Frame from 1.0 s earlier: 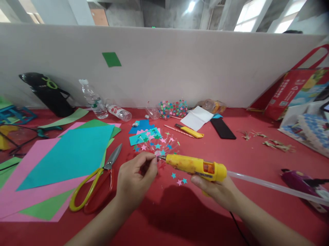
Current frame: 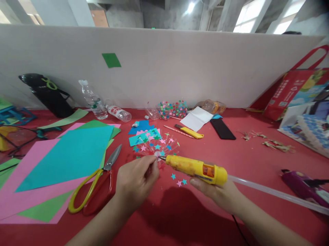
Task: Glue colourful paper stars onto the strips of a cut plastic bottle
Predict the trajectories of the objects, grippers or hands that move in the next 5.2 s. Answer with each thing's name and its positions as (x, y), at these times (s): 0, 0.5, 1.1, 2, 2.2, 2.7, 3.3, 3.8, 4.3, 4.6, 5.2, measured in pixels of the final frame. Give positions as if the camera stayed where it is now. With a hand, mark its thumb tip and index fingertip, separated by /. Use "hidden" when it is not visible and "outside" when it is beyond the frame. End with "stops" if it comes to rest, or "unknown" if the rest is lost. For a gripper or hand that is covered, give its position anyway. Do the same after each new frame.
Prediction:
yellow hot glue gun: (199, 169) (208, 141) (193, 150) stops
small red paper star: (158, 159) (174, 177) (173, 173) (180, 171) (174, 167) (174, 165) (173, 163) (172, 161) (172, 162) stops
left hand: (154, 162)/(158, 164) (170, 177)/(172, 190) (172, 172)/(170, 182) (165, 167)/(167, 160) (167, 166)/(170, 159) (167, 164)/(169, 161) (168, 164)/(172, 161) (168, 163)/(172, 161) (167, 163)/(172, 161) (166, 163)/(171, 163) (163, 162)/(169, 164)
right hand: (188, 182)/(190, 179) (199, 149)/(198, 152) (190, 153)/(196, 159) (184, 167)/(185, 173) (177, 166)/(179, 169) (176, 164)/(177, 167) (175, 162)/(176, 167) (176, 159)/(176, 165) (176, 160)/(175, 166) (176, 161)/(174, 167) (175, 162)/(172, 164)

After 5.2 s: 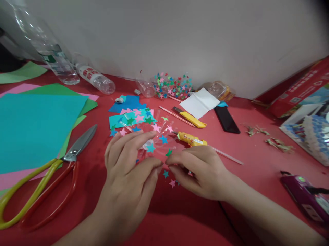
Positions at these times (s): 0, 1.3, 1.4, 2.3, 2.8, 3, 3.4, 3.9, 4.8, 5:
small red paper star: (164, 164) (158, 161) (158, 158) (158, 160) (157, 159) (157, 159) (157, 158) (155, 159) hidden hidden
left hand: (154, 163)/(163, 166) (152, 158)/(154, 164) (153, 158)/(154, 162) (153, 159)/(155, 166) (152, 157)/(154, 163) (151, 157)/(153, 164) (151, 156)/(154, 160) (150, 161)/(156, 160) (121, 141)/(131, 128) (125, 134)/(123, 112)
right hand: (173, 165)/(168, 167) (182, 161)/(177, 162) (181, 162)/(177, 162) (182, 164)/(176, 165) (183, 165)/(176, 168) (183, 165)/(176, 168) (180, 167)/(173, 168) (160, 160)/(159, 159) (182, 156)/(172, 154) (182, 156)/(172, 151)

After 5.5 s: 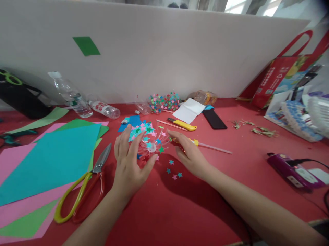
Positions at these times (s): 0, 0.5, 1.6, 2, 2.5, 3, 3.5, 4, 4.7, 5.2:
yellow hot glue gun: (193, 142) (193, 142) (193, 142) (193, 142) (193, 142) (193, 142) (188, 144) (195, 132) (192, 161) (187, 168)
small red paper star: hidden hidden hidden hidden (169, 167) (173, 170) (174, 175) (153, 159) (148, 152) (150, 155)
left hand: (154, 152)/(147, 133) (138, 142)/(139, 131) (175, 182)/(175, 185) (175, 177)/(173, 185) (171, 167)/(170, 172) (174, 171)/(171, 175) (173, 176)/(171, 182) (150, 161)/(152, 167) (145, 155)/(147, 157) (146, 158)/(147, 162)
right hand: (179, 148)/(167, 134) (178, 152)/(167, 143) (175, 161)/(176, 162) (175, 163)/(179, 163) (179, 159)/(180, 164) (174, 167)/(177, 172) (188, 144)/(199, 153) (197, 135)/(202, 139) (181, 171)/(184, 170) (176, 174)/(190, 178)

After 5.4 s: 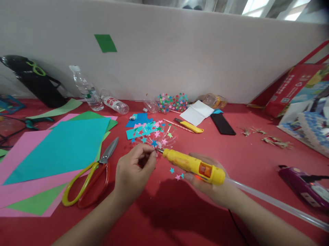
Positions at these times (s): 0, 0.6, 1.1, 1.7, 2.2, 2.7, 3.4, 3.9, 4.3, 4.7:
yellow hot glue gun: (196, 166) (196, 166) (195, 166) (195, 166) (214, 141) (192, 143) stops
small red paper star: (157, 151) (157, 151) (157, 151) (156, 151) (154, 147) (161, 154) (174, 175) (175, 162) (158, 160) (160, 159)
left hand: (152, 153)/(154, 157) (153, 153)/(155, 157) (152, 153)/(154, 158) (152, 153)/(154, 157) (150, 150)/(152, 152) (160, 156)/(161, 162) (173, 174)/(172, 182) (155, 157)/(158, 154) (150, 157)/(157, 154) (152, 155)/(159, 153)
right hand: (181, 172)/(193, 177) (181, 172)/(194, 177) (181, 173)/(193, 178) (181, 171)/(193, 177) (200, 145)/(197, 150) (189, 145)/(191, 155) (178, 175)/(176, 175) (178, 160)/(179, 166) (163, 158)/(164, 162) (166, 158)/(165, 162)

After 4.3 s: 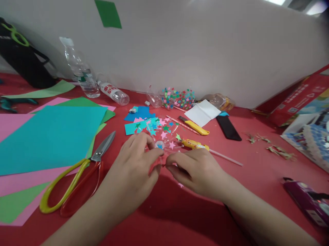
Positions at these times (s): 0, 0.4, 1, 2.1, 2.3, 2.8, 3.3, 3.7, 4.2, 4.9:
small red paper star: (163, 165) (166, 164) (167, 163) (167, 160) (167, 160) (167, 161) (167, 160) (168, 158) (165, 156) (166, 154)
left hand: (154, 161)/(163, 158) (156, 159)/(166, 157) (159, 160)/(167, 159) (159, 159)/(166, 162) (159, 159)/(166, 162) (159, 157)/(166, 161) (159, 157)/(165, 161) (159, 156)/(164, 160) (161, 153)/(163, 157) (161, 152)/(164, 156)
right hand: (170, 164)/(171, 168) (174, 164)/(172, 168) (175, 164)/(174, 170) (175, 161)/(172, 163) (174, 161)/(172, 163) (173, 159)/(172, 164) (173, 161)/(171, 163) (174, 159)/(172, 160) (178, 153)/(176, 155) (181, 151)/(179, 152)

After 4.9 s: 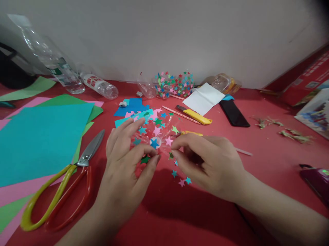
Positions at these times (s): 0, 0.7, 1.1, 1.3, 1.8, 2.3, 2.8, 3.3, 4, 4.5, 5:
left hand: (152, 153)/(156, 158) (156, 152)/(157, 155) (153, 152)/(155, 155) (155, 153)/(156, 154) (155, 154)/(156, 155) (154, 154)/(156, 156) (154, 152)/(155, 156) (154, 158)/(158, 161) (153, 156)/(162, 158) (155, 157)/(162, 155) (158, 158)/(162, 147)
right hand: (177, 151)/(174, 153) (177, 150)/(175, 153) (179, 150)/(175, 152) (180, 151)/(175, 153) (177, 153)/(173, 154) (176, 154)/(172, 155) (175, 155)/(171, 156) (171, 157)/(167, 156) (171, 158)/(168, 158) (172, 157)/(170, 160) (171, 156)/(171, 159)

